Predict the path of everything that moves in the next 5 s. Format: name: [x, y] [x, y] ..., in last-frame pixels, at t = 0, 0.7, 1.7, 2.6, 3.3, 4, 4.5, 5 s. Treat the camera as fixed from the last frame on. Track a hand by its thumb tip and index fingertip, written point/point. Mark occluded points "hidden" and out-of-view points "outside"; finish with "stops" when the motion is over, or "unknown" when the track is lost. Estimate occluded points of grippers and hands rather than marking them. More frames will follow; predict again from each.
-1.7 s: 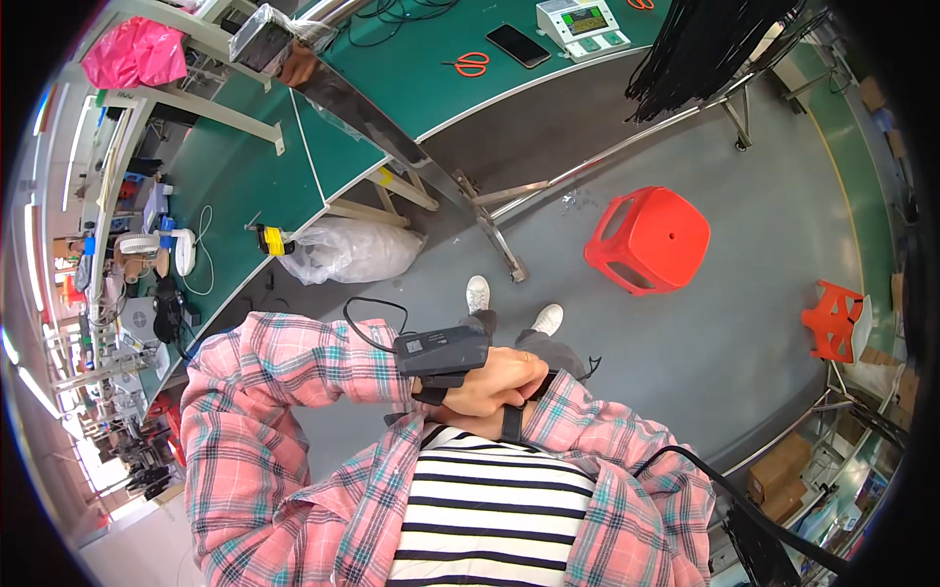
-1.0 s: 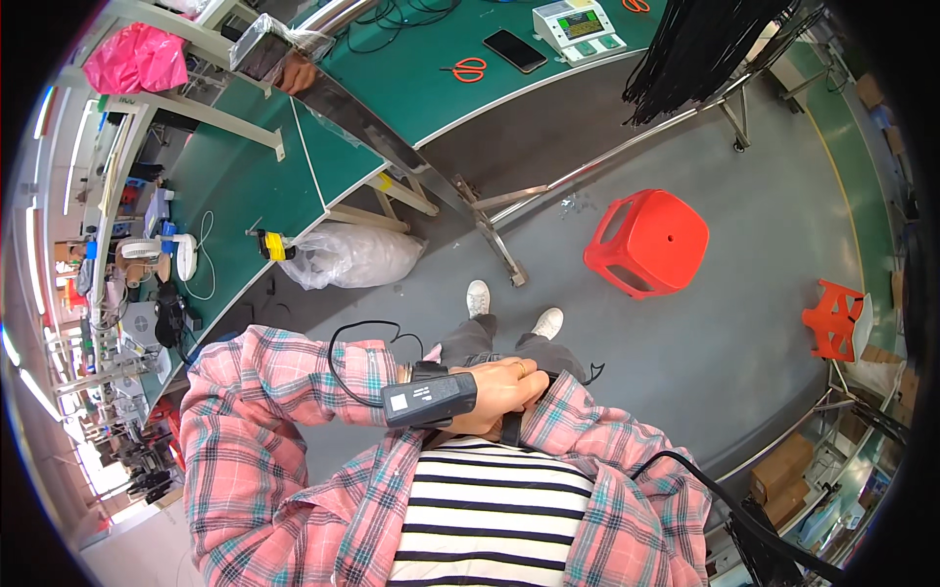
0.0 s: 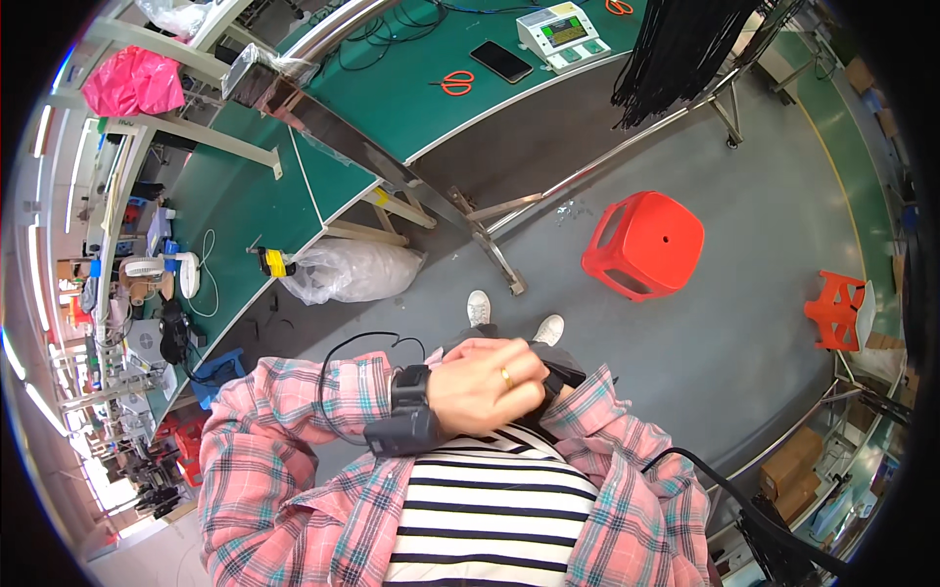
left hand: [514, 414]/[528, 402] [531, 371]/[548, 362] [581, 188]/[565, 175] [619, 240]/[633, 238] [638, 275]/[652, 266] [338, 375]/[328, 381] [376, 273]/[372, 274] [570, 71]/[571, 79]

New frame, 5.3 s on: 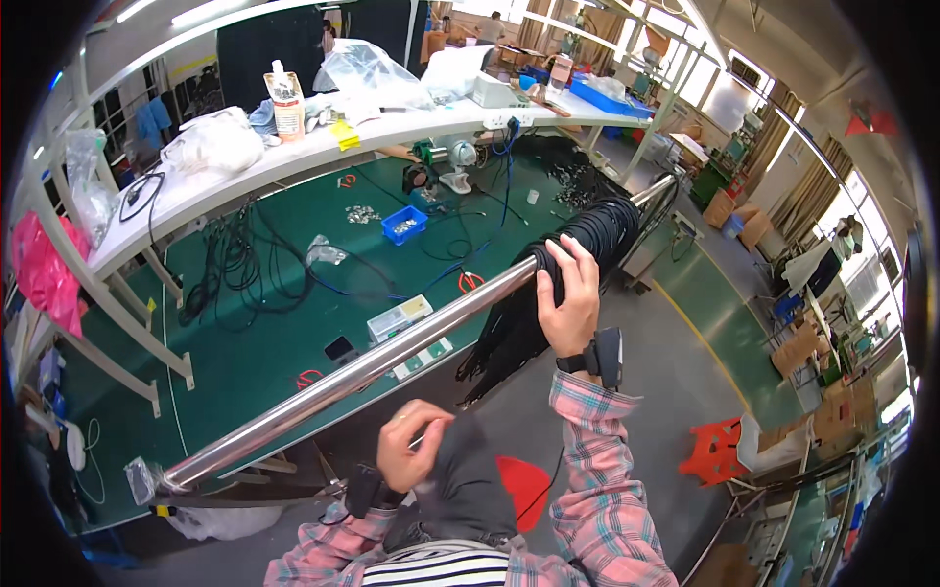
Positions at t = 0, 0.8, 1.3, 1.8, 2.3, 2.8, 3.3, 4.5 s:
left hand: [439, 421]/[445, 420] [634, 335]/[636, 318] [625, 366]/[629, 358] [493, 346]/[502, 343] [460, 363]/[459, 362] [476, 393]/[471, 390] [480, 405]/[479, 405] [483, 460]/[478, 453]
right hand: [544, 270]/[553, 242] [676, 257]/[672, 248] [685, 280]/[679, 278] [522, 405]/[523, 395] [485, 427]/[486, 422] [484, 419]/[454, 398] [487, 441]/[453, 414] [492, 350]/[493, 313]

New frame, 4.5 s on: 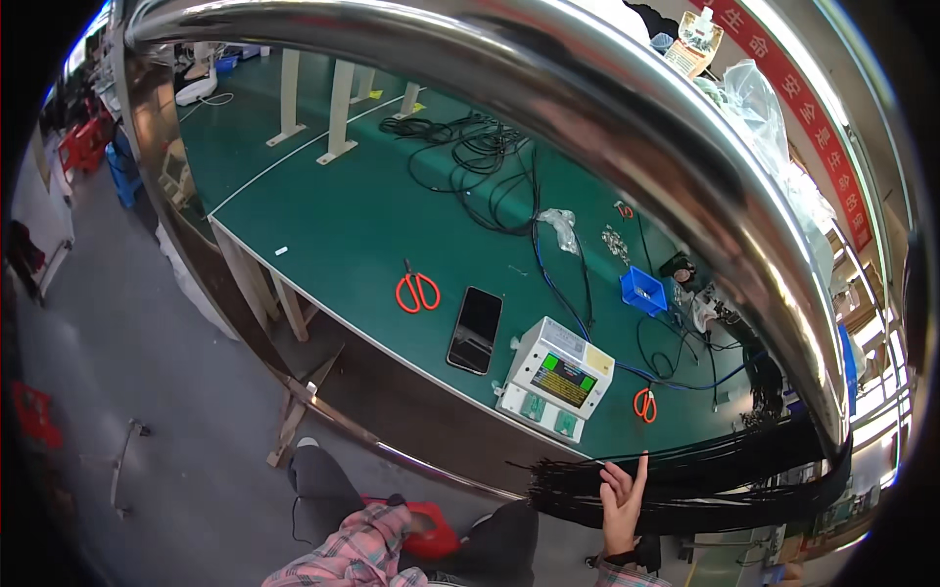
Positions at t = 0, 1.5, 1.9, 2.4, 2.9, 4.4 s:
left hand: [432, 537]/[437, 527] [263, 386]/[261, 353] [258, 481]/[279, 371] [322, 529]/[347, 441] [780, 420]/[863, 396] unknown
right hand: [604, 486]/[645, 454] outside [825, 554]/[833, 544] [842, 470]/[849, 453] [794, 484]/[843, 453] [822, 473]/[855, 442]

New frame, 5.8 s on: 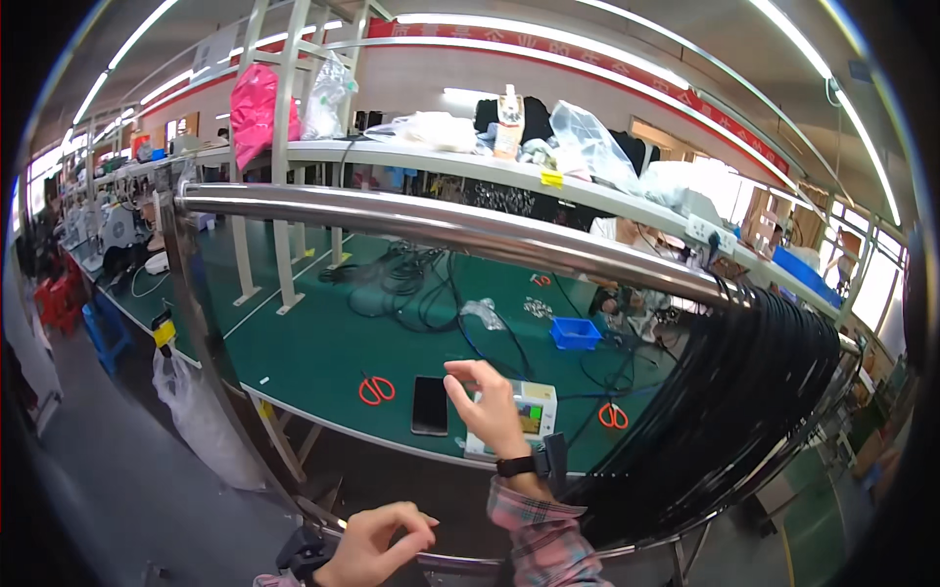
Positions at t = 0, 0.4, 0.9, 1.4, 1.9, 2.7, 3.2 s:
white work gloves: [538, 151] [538, 151] [538, 151] [535, 154] [518, 238] [409, 409] [400, 402]
left hand: [414, 556]/[430, 544] [368, 459]/[376, 460] [292, 441]/[299, 450] [303, 475]/[302, 490] [352, 452]/[360, 446] [402, 401]/[407, 395] [386, 389]/[389, 393]
right hand: [447, 385]/[451, 369] [488, 256]/[491, 250] [567, 172]/[574, 161] [539, 168]/[544, 147] [543, 260]/[540, 245] [422, 402]/[415, 405] [411, 377]/[402, 386]

